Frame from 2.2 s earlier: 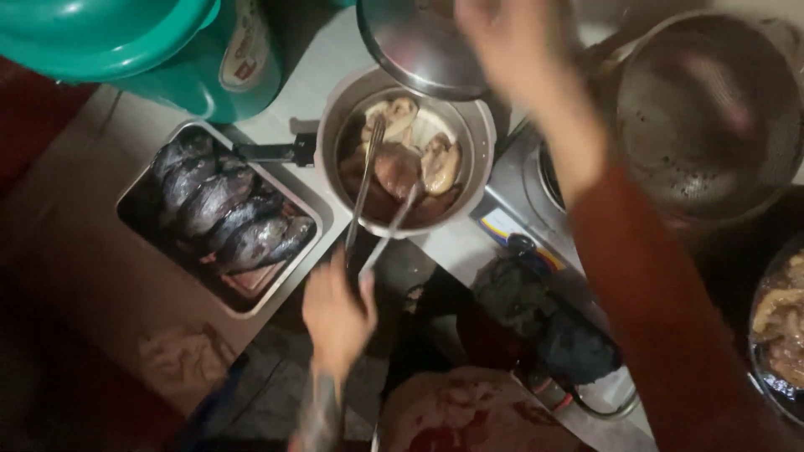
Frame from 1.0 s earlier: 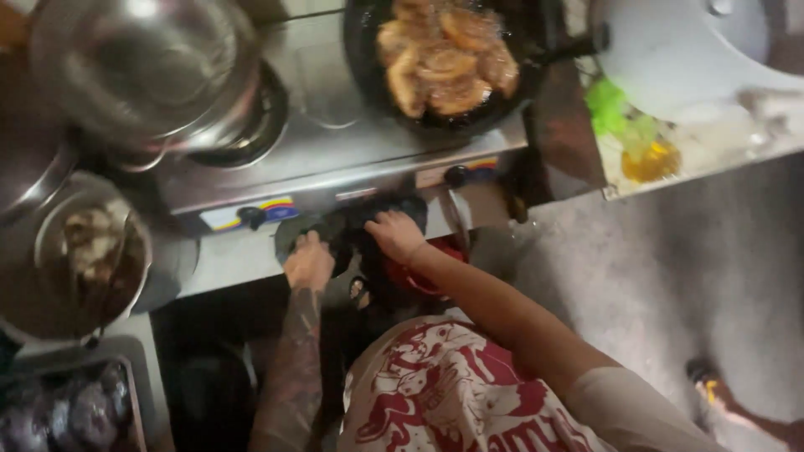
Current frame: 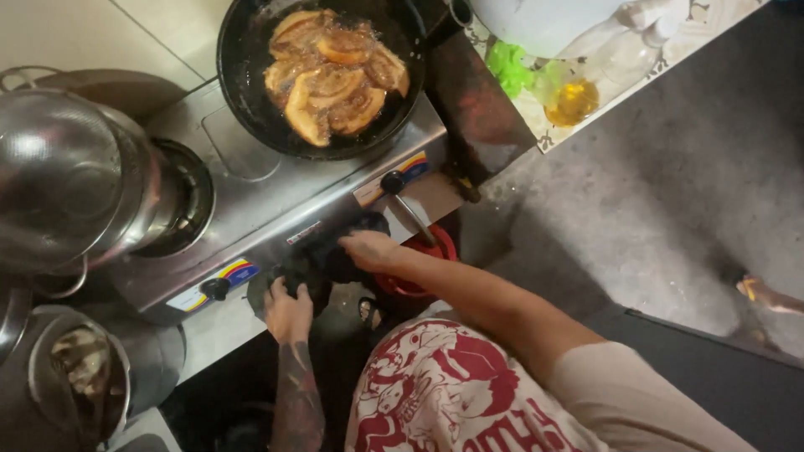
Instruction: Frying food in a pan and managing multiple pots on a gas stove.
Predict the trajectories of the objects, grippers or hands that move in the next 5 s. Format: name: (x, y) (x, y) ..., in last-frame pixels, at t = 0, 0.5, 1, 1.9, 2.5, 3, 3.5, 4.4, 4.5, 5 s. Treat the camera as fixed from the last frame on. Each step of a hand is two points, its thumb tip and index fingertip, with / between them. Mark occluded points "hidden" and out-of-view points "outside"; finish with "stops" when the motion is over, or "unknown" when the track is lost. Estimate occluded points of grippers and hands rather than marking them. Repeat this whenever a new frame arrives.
green plastic bag: (510, 68) (511, 59) (504, 89) (357, 268) (355, 286) (433, 185) stops
dark navy pot holder: (349, 247) (352, 245) (358, 228) (346, 247) (346, 247) (346, 247) (346, 247) (346, 247) (350, 247) (355, 245)
left hand: (301, 287)/(282, 281) (295, 287)/(281, 278) (370, 251)/(350, 229) (363, 269)/(353, 255) (346, 291)/(348, 279) (356, 289)/(343, 272) (344, 301)/(335, 290) (315, 294)/(298, 296) (315, 295)/(300, 298) (308, 298)/(297, 297)
right hand: (346, 255)/(347, 257) (506, 75)/(526, 50) (519, 113)/(519, 117) (353, 277)/(343, 278) (356, 283)/(351, 272) (447, 192)/(451, 195) (432, 180)/(448, 175) (365, 251)/(376, 247) (371, 254)/(356, 246) (370, 251)/(365, 248)

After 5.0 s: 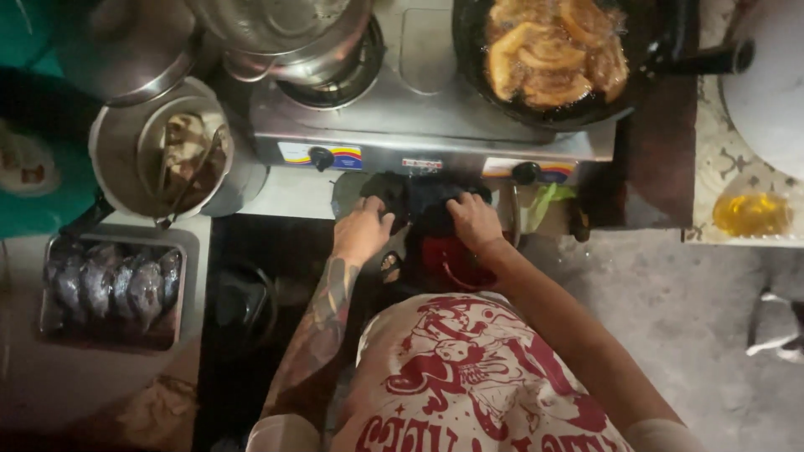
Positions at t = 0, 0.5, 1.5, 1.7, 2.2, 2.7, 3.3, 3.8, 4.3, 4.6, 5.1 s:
left hand: (391, 219)/(380, 212) (371, 225)/(363, 217) (176, 179)/(157, 192) (143, 171)/(131, 201) (151, 206)/(140, 220) (193, 203)/(163, 194) (388, 212)/(373, 204) stops
right hand: (456, 216)/(454, 212) (465, 211)/(463, 203) (457, 216)/(457, 211) (455, 213)/(454, 210) (455, 214)/(453, 208) (456, 213)/(455, 209) (452, 216)/(449, 210) outside unknown

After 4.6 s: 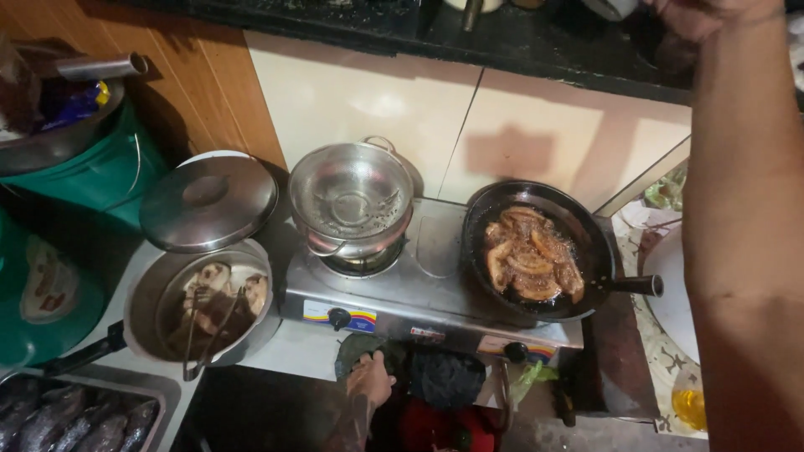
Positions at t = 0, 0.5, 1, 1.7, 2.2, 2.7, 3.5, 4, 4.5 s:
right hand: (571, 33)/outside outside (623, 70)/(657, 33) (426, 395)/(421, 366) (435, 388)/(434, 378) (438, 392)/(439, 382) (429, 392)/(438, 381) (444, 396)/(443, 384) (451, 393)/(445, 382)

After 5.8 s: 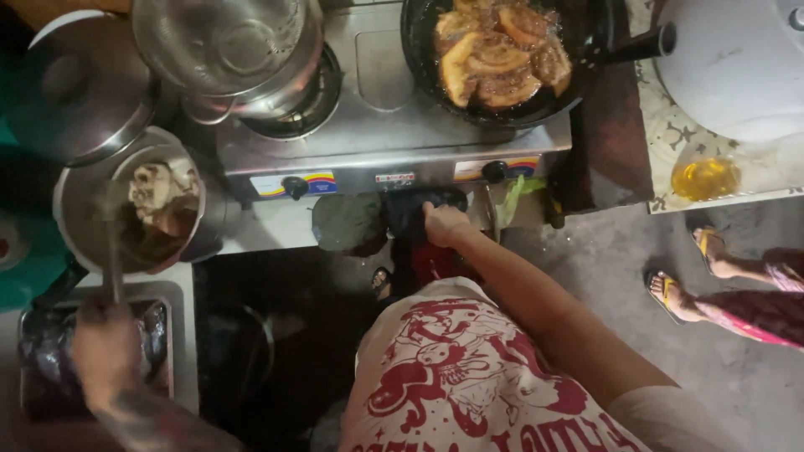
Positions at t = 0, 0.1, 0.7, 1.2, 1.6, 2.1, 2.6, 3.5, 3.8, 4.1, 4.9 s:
metal tongs: (113, 257) (101, 270) (318, 98) (474, 96) (473, 84) (459, 96) (449, 89) (444, 87) (423, 62) (437, 69) (439, 78)
left hand: (119, 311)/(119, 315) (122, 317)/(124, 320) (323, 173)/(333, 168) (446, 152)/(439, 113) (461, 131)/(441, 97) (434, 120)/(436, 91) (418, 114)/(430, 79) (425, 113)/(412, 92) (422, 103)/(390, 93) (409, 98)/(400, 119) (395, 114)/(397, 130)
right hand: (433, 228)/(432, 216) (433, 228)/(431, 216) (432, 224)/(432, 215) (456, 246)/(452, 233) (474, 236)/(465, 226) (464, 244)/(461, 235) (467, 240)/(463, 229) (473, 242)/(470, 230) (472, 241)/(470, 232) (478, 236)/(468, 228) (469, 240)/(463, 240)

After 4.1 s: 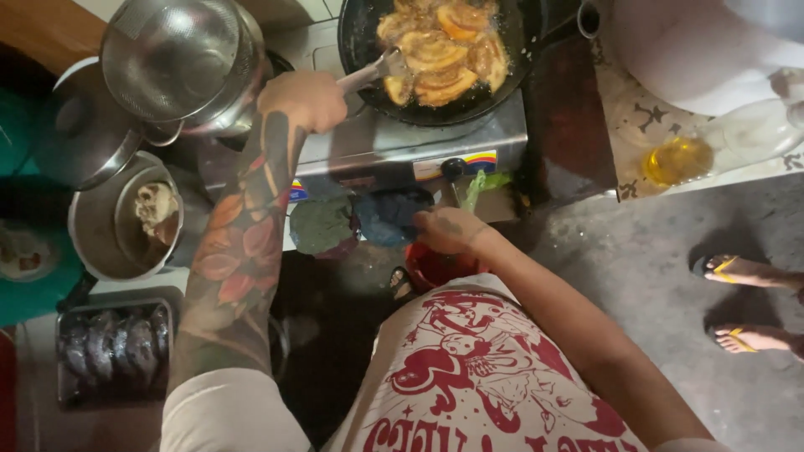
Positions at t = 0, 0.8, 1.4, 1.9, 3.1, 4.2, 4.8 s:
metal tongs: (358, 78) (362, 87) (428, 87) (436, 86) (413, 99) (401, 93) (361, 76)
browned pork belly slices: (441, 53) (439, 58) (435, 54) (434, 47) (433, 46) (430, 39) (437, 47)
left hand: (322, 109)/(318, 129) (320, 124)/(323, 138) (397, 117)/(399, 91) (408, 122)/(412, 92) (389, 131)/(387, 98) (383, 127)/(371, 96) (337, 127)/(340, 128)

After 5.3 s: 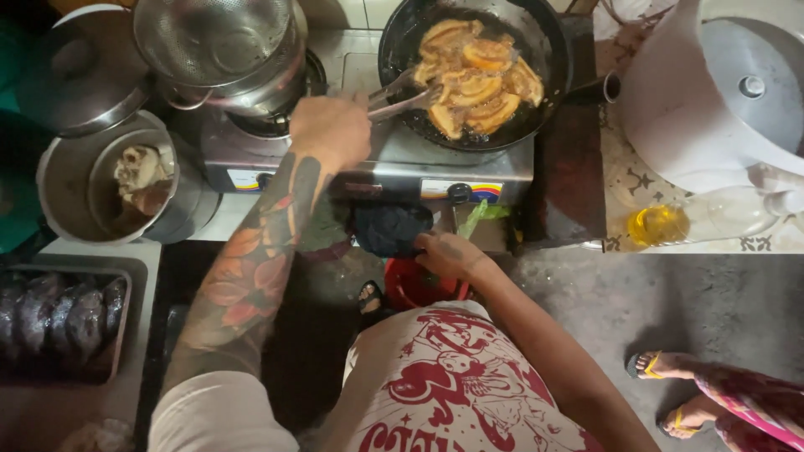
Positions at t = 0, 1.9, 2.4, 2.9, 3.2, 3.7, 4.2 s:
metal tongs: (392, 98) hidden (431, 60) (373, 69) (392, 51) (417, 51) (432, 74)

